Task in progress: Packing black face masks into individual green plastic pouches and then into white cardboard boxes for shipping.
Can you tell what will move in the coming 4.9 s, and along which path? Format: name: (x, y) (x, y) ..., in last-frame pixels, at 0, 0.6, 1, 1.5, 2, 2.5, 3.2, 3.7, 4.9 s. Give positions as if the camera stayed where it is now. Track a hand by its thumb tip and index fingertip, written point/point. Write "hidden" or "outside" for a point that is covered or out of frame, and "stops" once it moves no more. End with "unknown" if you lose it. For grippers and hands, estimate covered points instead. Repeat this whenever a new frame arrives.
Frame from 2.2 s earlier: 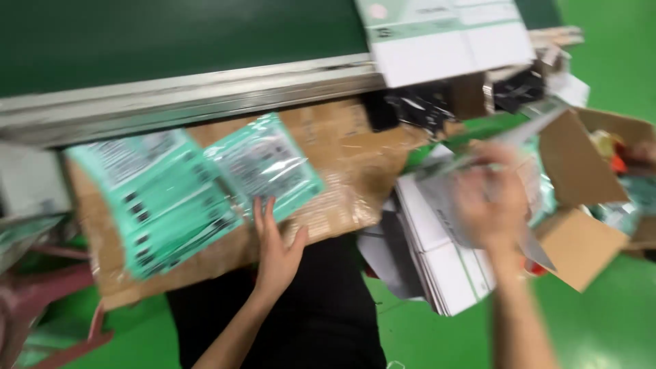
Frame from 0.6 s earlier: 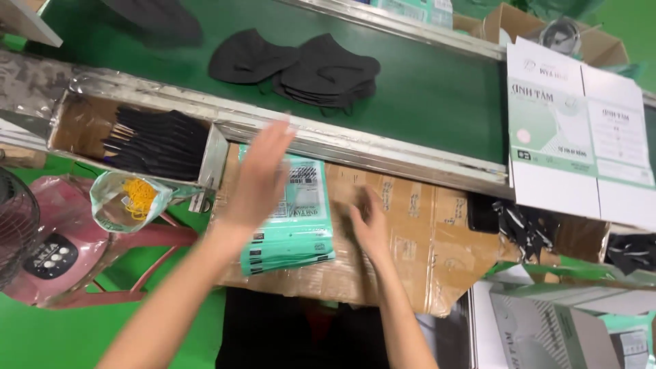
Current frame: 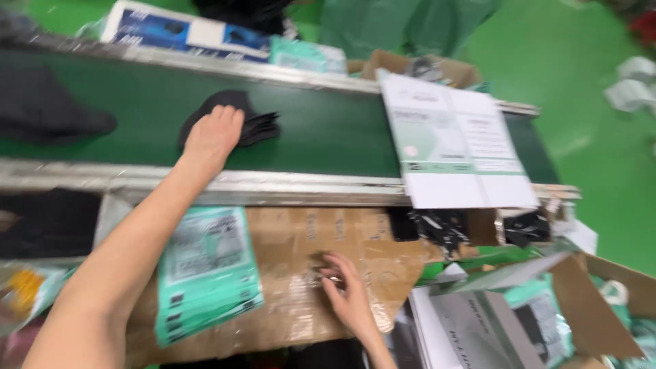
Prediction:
green plastic pouch: (208, 256) (208, 256) (208, 256) (198, 243) (189, 254) (300, 210) (296, 244) (353, 298) (348, 273)
stack of black face masks: (234, 121) (354, 251) (337, 244) (334, 245) (246, 281) (304, 291) (309, 235) (347, 304) (342, 278)
left hand: (231, 143)/(238, 122) (344, 291)/(330, 227) (335, 264)/(313, 230) (207, 273)/(207, 264) (220, 268)/(220, 264) (264, 292)/(250, 274) (295, 292)/(298, 287) (355, 297)/(360, 271) (182, 182)/(177, 152)
right hand: (327, 279)/(329, 255) (346, 275)/(372, 232) (348, 264)/(358, 242) (349, 250)/(354, 235) (260, 261)/(259, 247) (317, 273)/(323, 261) (321, 290)/(317, 286) (361, 315)/(369, 304) (374, 260)/(379, 253)

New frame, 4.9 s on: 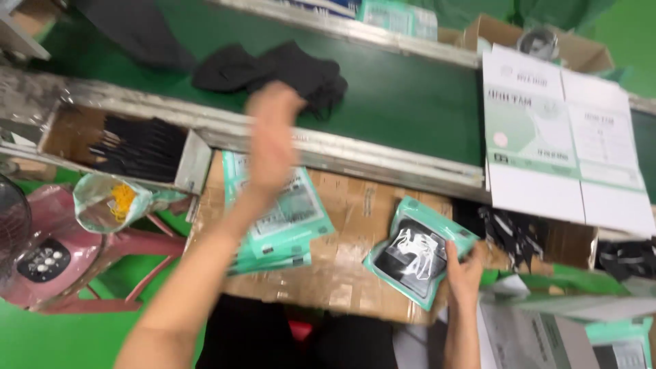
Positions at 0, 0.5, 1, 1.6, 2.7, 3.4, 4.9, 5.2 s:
green plastic pouch: (418, 252) (421, 244) (409, 242) (409, 242) (409, 242) (409, 242) (447, 235) (434, 243)
green plastic pouch: (284, 208) (284, 208) (284, 208) (284, 208) (359, 202) (380, 214) (417, 276) (400, 271)
stack of black face masks: (412, 256) (416, 248) (405, 242) (405, 242) (405, 242) hidden hidden hidden
stack of black face masks: (287, 74) (295, 75) (371, 263) (378, 259) (326, 268) (380, 212) (444, 269) (456, 263)
left hand: (294, 133)/(295, 105) (299, 104)/(305, 75) (362, 293)/(351, 228) (330, 265)/(329, 240) (315, 259)/(309, 241) (383, 307)/(387, 300) (423, 249)/(411, 223) (411, 272)/(399, 227)
right hand: (448, 246)/(454, 241) (406, 261)/(416, 242) (377, 280)/(403, 247) (396, 265)/(402, 252) (364, 252)/(371, 233) (393, 265)/(391, 261) (441, 270)/(474, 266) (426, 288)/(477, 272)

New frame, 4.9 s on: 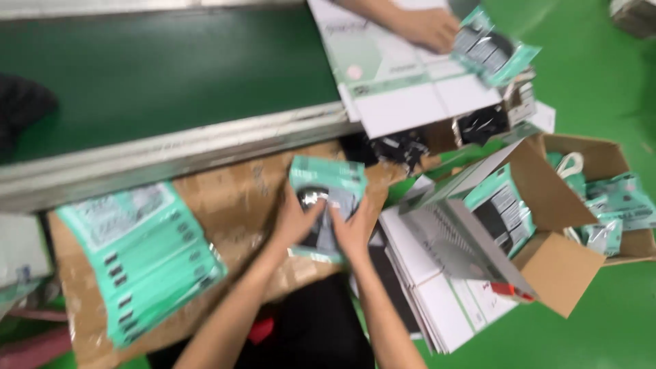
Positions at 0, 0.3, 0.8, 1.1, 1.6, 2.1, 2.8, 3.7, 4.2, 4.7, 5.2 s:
green plastic pouch: (328, 169) (315, 186) (555, 169) (475, 220) hidden hidden hidden hidden hidden hidden hidden
green plastic pouch: (326, 213) (316, 215) (570, 218) (512, 237) hidden hidden hidden hidden hidden hidden hidden
stack of black face masks: (326, 213) (309, 219) (555, 230) (499, 246) hidden hidden hidden hidden hidden hidden hidden
white and green cardboard box: (492, 220) (492, 220) (490, 224) (469, 240) (464, 263) (444, 266) (433, 255) (446, 247) (443, 249) (449, 253) (453, 244)
orange tape dispenser: (509, 292) (509, 292) (509, 292) (509, 292) (509, 292) (509, 292) (509, 292) (509, 292) (535, 273) (559, 254) (512, 284)
black triangular fabric scrap: hidden hidden hidden hidden hidden hidden hidden hidden (450, 245) (450, 245) (465, 236)
left hand: (313, 193)/(293, 174) (307, 223)/(276, 188) (491, 255)/(512, 243) (484, 295)/(494, 286) (501, 258)/(538, 220) (505, 281)/(530, 252) (438, 258)/(431, 188) (440, 229)/(449, 191) (443, 229)/(452, 192) (450, 232)/(462, 197) (490, 236)/(482, 209)
right hand: (337, 203)/(361, 186) (326, 231)/(362, 193) (580, 224)/(592, 203) (499, 260)/(505, 221) (476, 262)/(497, 227) (530, 320)/(520, 300) (488, 250)/(484, 238) (427, 146)/(430, 143) (493, 222)/(499, 213) (573, 274)/(563, 269) (555, 297)/(527, 292)

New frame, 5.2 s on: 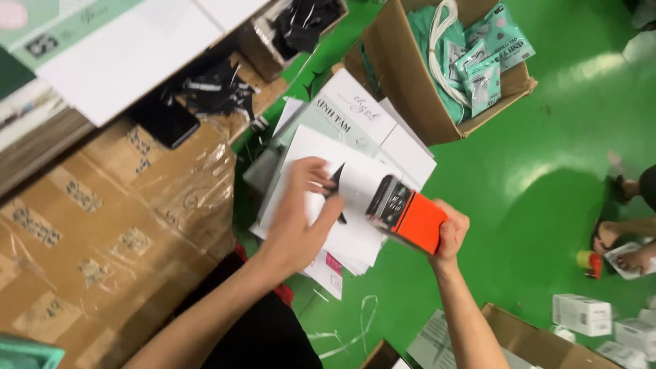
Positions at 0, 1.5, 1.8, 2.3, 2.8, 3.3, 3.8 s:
white and green cardboard box: (330, 200) (330, 185) (330, 188) (405, 134) (412, 22) stops
orange tape dispenser: (408, 213) (420, 232) (400, 211) (425, 210) (398, 169) (391, 182) (429, 171)
black triangular fabric scrap: (335, 190) (330, 180) (330, 180) (419, 134) hidden hidden hidden
flattened white and green box: (359, 128) (359, 128) (359, 128) (359, 128) (344, 165) (338, 171) (349, 125)
left hand: (340, 203)/(324, 167) (362, 236)/(382, 197) (381, 245)/(385, 232) (389, 137)/(405, 78) (332, 124)/(331, 100) (310, 121)/(301, 118) (308, 188)/(300, 171)
right hand: (445, 221)/(426, 214) (439, 234)/(448, 237) (383, 223)/(399, 221) (390, 197)/(406, 182) (417, 146)/(438, 137) (373, 203)/(408, 188) (407, 187)/(442, 166)

